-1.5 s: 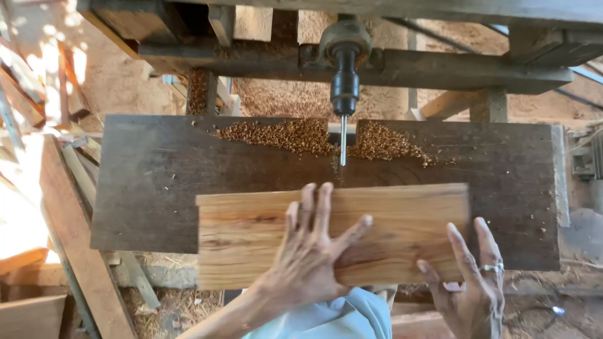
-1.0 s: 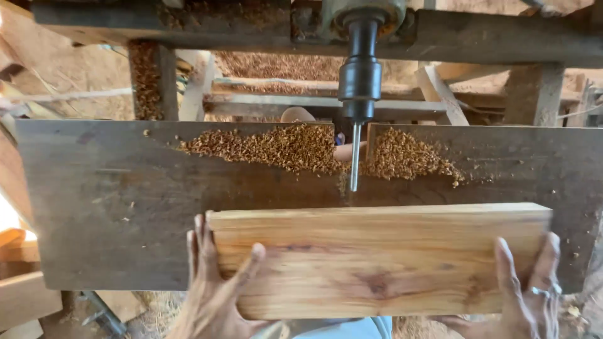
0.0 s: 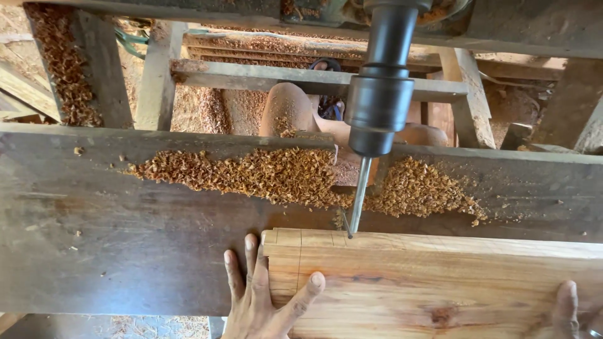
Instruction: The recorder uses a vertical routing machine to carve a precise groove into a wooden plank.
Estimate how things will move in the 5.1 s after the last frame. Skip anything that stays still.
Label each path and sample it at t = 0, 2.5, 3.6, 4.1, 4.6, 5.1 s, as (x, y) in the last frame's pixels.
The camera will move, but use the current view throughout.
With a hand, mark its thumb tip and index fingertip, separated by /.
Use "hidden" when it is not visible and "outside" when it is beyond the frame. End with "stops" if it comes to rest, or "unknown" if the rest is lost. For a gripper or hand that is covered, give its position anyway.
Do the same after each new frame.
wooden plank: (445, 291) (447, 280) (455, 274) (444, 297) stops
left hand: (327, 336)/(319, 272) (322, 307)/(321, 265) (332, 318)/(325, 258) (324, 336)/(320, 278) (319, 322)/(316, 274) (311, 312)/(316, 276)

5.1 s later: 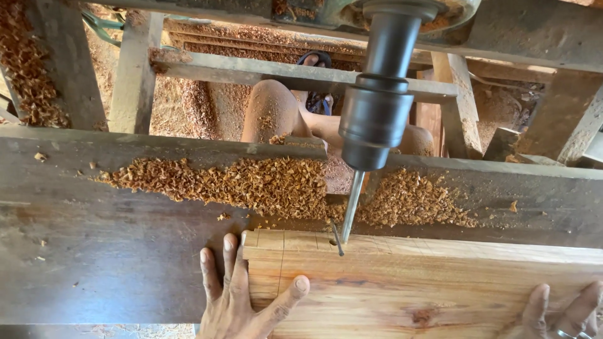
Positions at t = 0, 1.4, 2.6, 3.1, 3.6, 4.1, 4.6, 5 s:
wooden plank: (427, 292) (443, 307) (426, 302) (426, 299) (426, 296) (424, 304) (430, 299) (426, 297)
left hand: (297, 313)/(304, 277) outside/(276, 269) (274, 293)/(298, 273) (275, 292)/(299, 270) (278, 292)/(300, 266) (274, 292)/(298, 269) (287, 296)/(305, 266) (285, 300)/(298, 271)

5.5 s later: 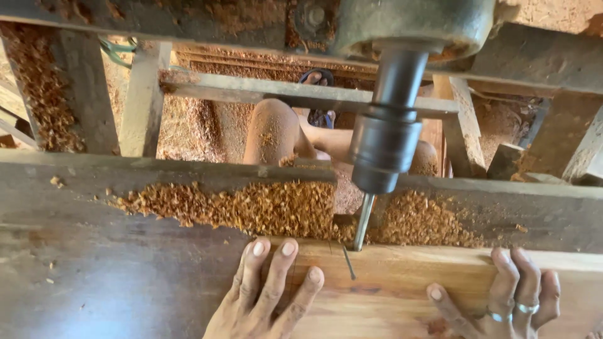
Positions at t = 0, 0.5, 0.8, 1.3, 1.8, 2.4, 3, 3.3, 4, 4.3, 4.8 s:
wooden plank: (439, 300) (445, 300) (441, 305) (433, 312) (429, 303) (428, 296) (434, 300) (438, 311) (429, 307) (430, 306) (432, 303)
left hand: (294, 299)/(313, 266) (309, 308)/(319, 269) (298, 307)/(313, 271) (298, 321)/(304, 281) (284, 302)/(302, 275) (286, 298)/(303, 270) (289, 295)/(305, 266) (292, 311)/(304, 269) (288, 307)/(304, 279) (287, 303)/(305, 277) (295, 310)/(308, 274)
right hand: (420, 314)/(431, 274) (429, 315)/(435, 275) (425, 322)/(428, 281) outside/(420, 294) (409, 332)/(421, 282) (410, 319)/(417, 278) (415, 308)/(423, 273) (415, 338)/(425, 288) (413, 321)/(416, 287) (417, 316)/(417, 288) (422, 306)/(420, 284)

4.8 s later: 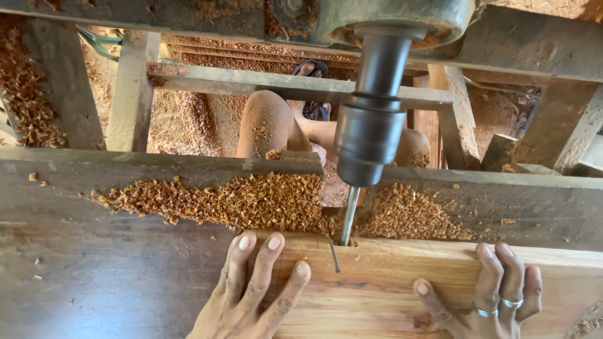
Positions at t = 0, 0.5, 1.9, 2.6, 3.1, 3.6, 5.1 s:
wooden plank: (426, 294) (422, 303) (426, 293) (416, 306) (413, 301) (413, 295) (415, 303)
left hand: (287, 303)/(300, 266) (284, 307)/(295, 271) (285, 305)/(298, 268) (268, 300)/(286, 275) (266, 296)/(287, 272) (276, 299)/(289, 267) (278, 307)/(291, 272)
right hand: (416, 298)/(414, 275) (411, 295)/(413, 275) (403, 317)/(414, 280) (396, 329)/(402, 284) (395, 312)/(400, 277) (393, 314)/(400, 273) (397, 323)/(401, 284)

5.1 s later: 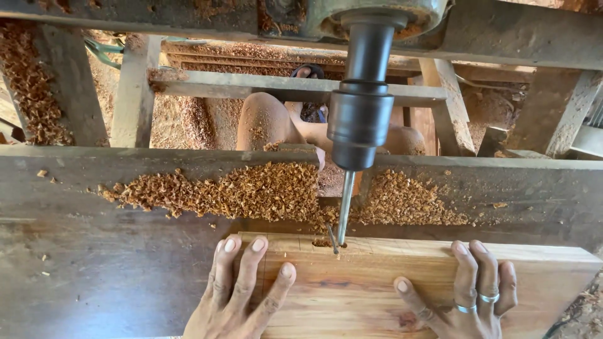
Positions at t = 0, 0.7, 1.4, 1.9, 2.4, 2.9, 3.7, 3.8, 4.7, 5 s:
wooden plank: (411, 292) (412, 288) (410, 284) (420, 291) (430, 291) (402, 298) (401, 293) (403, 293) (398, 288) (398, 287)
left hand: (275, 303)/(287, 266) (275, 300)/(288, 263) (274, 295)/(285, 261) (275, 302)/(289, 256) (302, 317)/(302, 262) (268, 308)/(278, 273) (265, 304)/(275, 270) (261, 301)/(275, 270) (249, 284)/(273, 268) (249, 281)/(273, 266)
right hand: (394, 314)/(396, 274) (393, 315)/(397, 269) (398, 298)/(398, 268) (396, 329)/(405, 269) (404, 333)/(418, 274) (390, 324)/(389, 280) (383, 326)/(386, 274) (383, 326)/(386, 274) (387, 299)/(382, 269) (386, 293)/(383, 268)

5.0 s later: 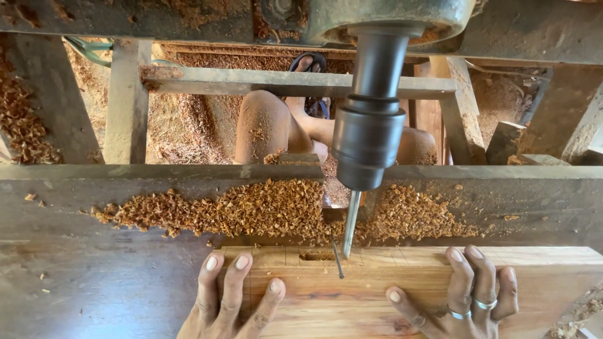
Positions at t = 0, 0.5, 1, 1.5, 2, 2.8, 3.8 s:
left hand: (252, 292)/(276, 277) (250, 291)/(278, 277) (263, 316)/(277, 282) (272, 314)/(281, 286) (264, 305)/(281, 284) (269, 306)/(282, 281) (271, 309)/(281, 279)
right hand: (393, 303)/(389, 279) (382, 320)/(393, 278) (392, 334)/(393, 292) (388, 327)/(391, 288) (390, 319)/(391, 286) (385, 323)/(389, 283) (396, 308)/(388, 282)

